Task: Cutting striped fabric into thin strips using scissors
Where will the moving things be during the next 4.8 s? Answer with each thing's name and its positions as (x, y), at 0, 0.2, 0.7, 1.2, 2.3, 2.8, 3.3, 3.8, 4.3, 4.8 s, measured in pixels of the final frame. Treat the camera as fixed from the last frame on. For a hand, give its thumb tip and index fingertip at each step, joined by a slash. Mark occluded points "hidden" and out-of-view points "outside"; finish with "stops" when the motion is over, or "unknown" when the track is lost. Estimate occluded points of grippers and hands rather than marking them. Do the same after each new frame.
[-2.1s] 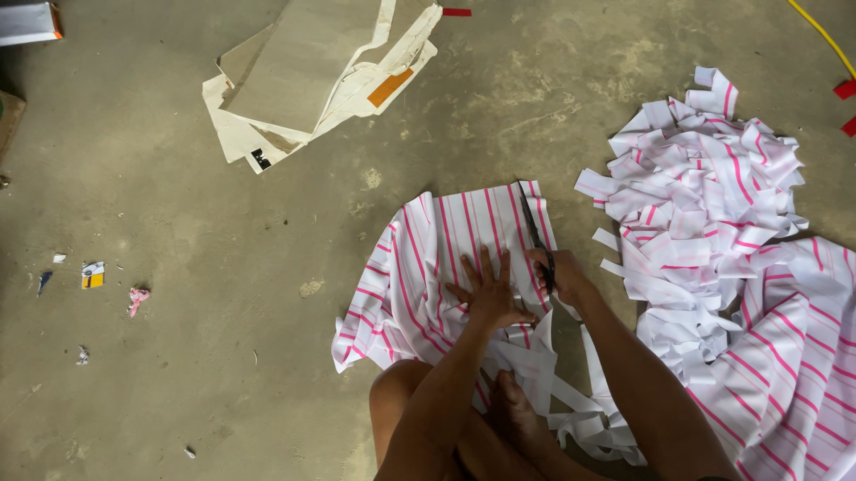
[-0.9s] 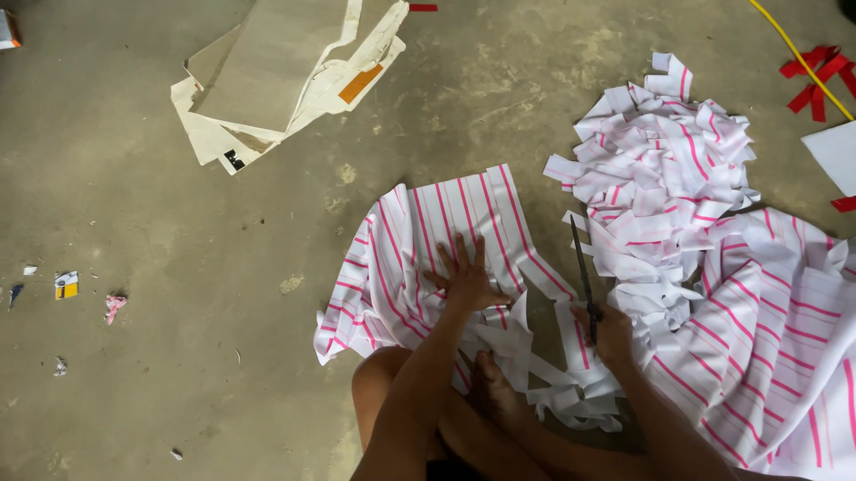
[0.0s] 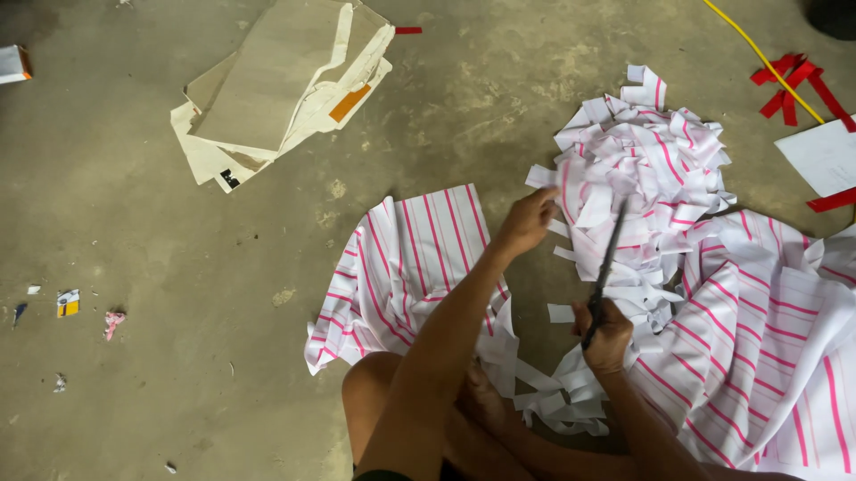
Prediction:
black scissors: (602, 283) (547, 295) (547, 259) (526, 350) (502, 315) (492, 296) (485, 277) (477, 260) (474, 246) (471, 236)
left hand: (544, 221)/(554, 193) (480, 260)/(478, 258) (471, 309)/(451, 256) (486, 304)/(445, 252) (483, 310)/(445, 252) stops
right hand: (573, 300)/(578, 319) (547, 317)/(547, 324) (550, 298)/(562, 297) (512, 366)/(532, 386) (494, 334)/(505, 347) (488, 314)/(496, 329) (474, 295)/(488, 308) (466, 277)/(480, 290) (465, 262)/(477, 277) (461, 251)/(474, 264)

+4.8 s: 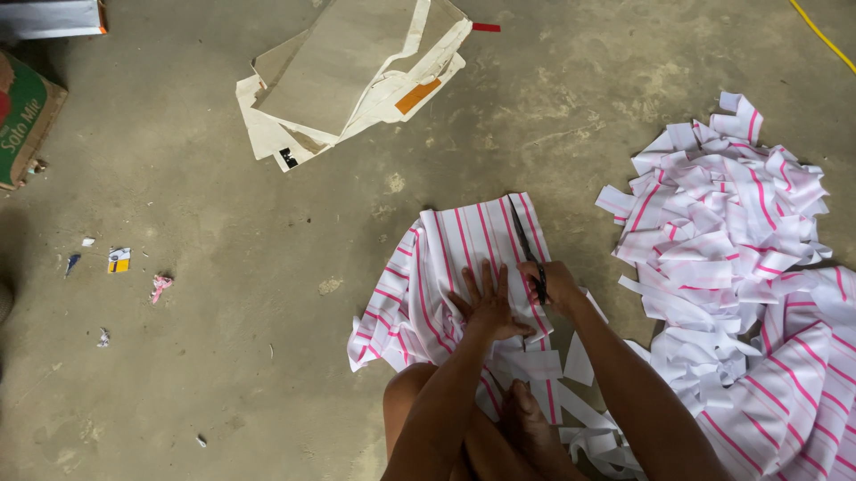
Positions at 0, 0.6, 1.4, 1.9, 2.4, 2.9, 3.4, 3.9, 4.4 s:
black scissors: (528, 251) (528, 245) (618, 329) (616, 331) (616, 338) (608, 331) (611, 331) stops
thin pink-striped fabric strip: hidden (536, 243) (536, 243) (535, 252) (683, 227) (730, 258) stops
left hand: (532, 335)/(503, 266) (532, 334)/(502, 267) (530, 333)/(501, 267) (561, 311)/(561, 281) (655, 224)/(657, 212) (525, 332)/(533, 313) (563, 304)/(570, 290) (498, 241)/(499, 232) (550, 344)/(574, 321)
right hand: (516, 265)/(526, 281) (517, 257)/(526, 268) (609, 359)/(612, 370) (618, 351)/(612, 368) (609, 360)/(610, 375) (614, 353)/(606, 367) (608, 356)/(604, 369) (602, 359)/(608, 377) (612, 355)/(610, 372)

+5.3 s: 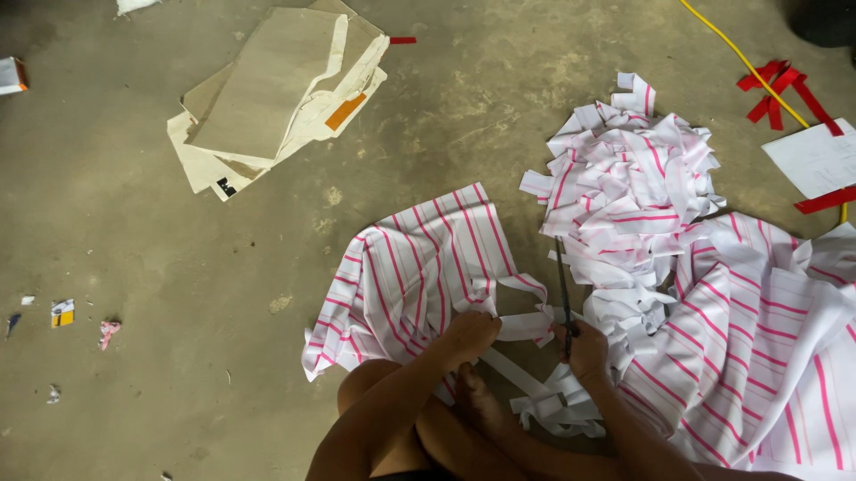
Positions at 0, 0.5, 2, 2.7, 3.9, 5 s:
black scissors: (566, 301) (542, 364) (536, 364) (539, 370) (522, 331) (510, 295)
left hand: (492, 333)/(491, 329) (489, 312)/(467, 260) (497, 323)/(501, 320) (494, 316)/(472, 264) (491, 324)/(464, 264) (486, 325)/(465, 265)
right hand: (549, 326)/(562, 343) (536, 385)/(546, 400) (527, 386)/(542, 404) (533, 396)/(544, 414) (515, 351)/(525, 365) (499, 313)/(510, 326)

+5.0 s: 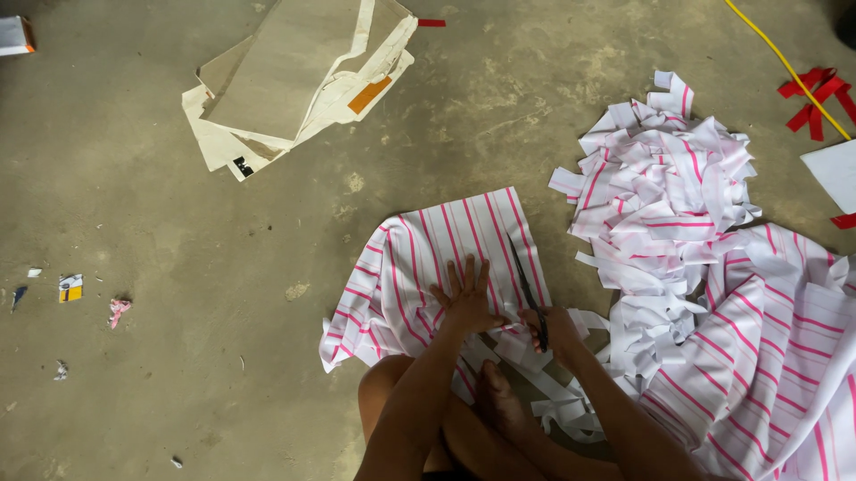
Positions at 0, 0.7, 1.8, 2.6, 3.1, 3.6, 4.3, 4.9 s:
black scissors: (530, 294) (523, 262) (515, 239) (581, 300) (584, 298) (582, 302) (581, 298) (582, 295)
thin pink-striped fabric strip: hidden hidden (528, 243) (528, 243) (526, 245) (649, 196) (682, 209) (682, 209)
left hand: (504, 323)/(485, 261) (505, 324)/(487, 262) (509, 324)/(487, 262) (508, 323)/(487, 262) (549, 303)/(547, 288) (638, 211)/(647, 194) (525, 336)/(532, 327) (461, 241)/(460, 240)
right hand: (518, 312)/(528, 325) (508, 278)/(519, 292) (503, 251)/(514, 263) (588, 329)/(588, 339) (588, 327)/(584, 328) stops

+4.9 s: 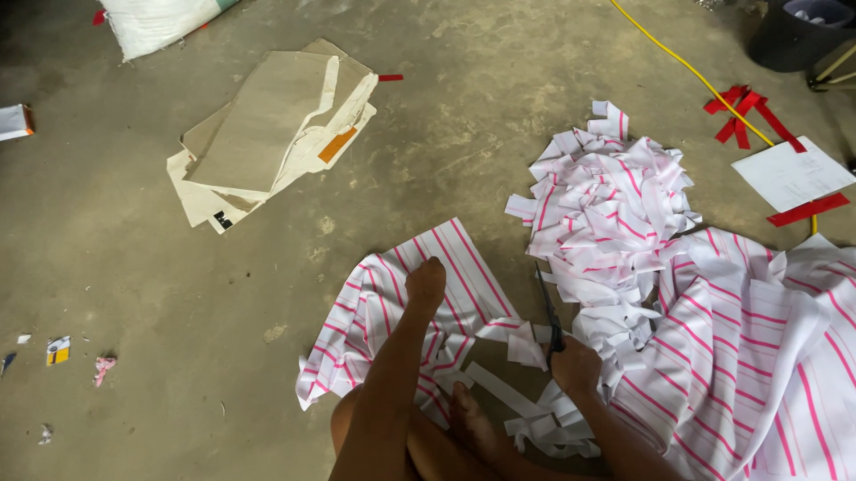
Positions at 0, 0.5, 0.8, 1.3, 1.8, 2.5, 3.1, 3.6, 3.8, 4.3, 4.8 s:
black scissors: (551, 314) (553, 316) (551, 314) (552, 314) (552, 314) (537, 359) (538, 410) (522, 407) (541, 399) (536, 379) (528, 384)
left hand: (434, 273)/(434, 272) (441, 265)/(434, 253) (453, 272)/(437, 239) (459, 275)/(438, 237) (465, 329)/(438, 278) (478, 335)/(439, 292) (483, 334)/(438, 293) (484, 335)/(438, 293) (484, 338)/(438, 293) (483, 336)/(438, 292) (480, 325)/(438, 293)
right hand: (555, 346)/(556, 348) (559, 346)/(559, 350) (554, 344)/(559, 350) (555, 343)/(558, 350) (557, 344)/(559, 349) (543, 369)/(544, 390) (541, 441)/(559, 454) (528, 436)/(540, 447) (540, 432)/(551, 443) (533, 405)/(553, 420) (523, 406)/(541, 420)

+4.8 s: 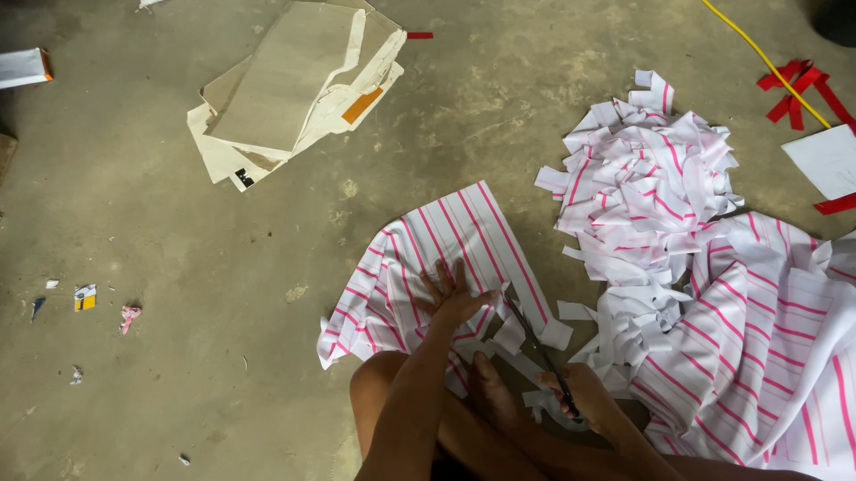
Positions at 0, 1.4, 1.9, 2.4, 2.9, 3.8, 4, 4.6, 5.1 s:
black scissors: (543, 355) (528, 311) (526, 307) (521, 291) (513, 275) (518, 281) (511, 263) (506, 257) (499, 243)
left hand: (498, 294)/(456, 260) (502, 310)/(461, 262) stops
right hand: (536, 376)/(553, 390) (518, 330)/(531, 344) (517, 330)/(528, 344) (512, 312)/(525, 325) (501, 294)/(518, 306) (512, 305)/(526, 319) (501, 282)/(514, 294) (496, 276)/(510, 287) (493, 260)/(504, 270)

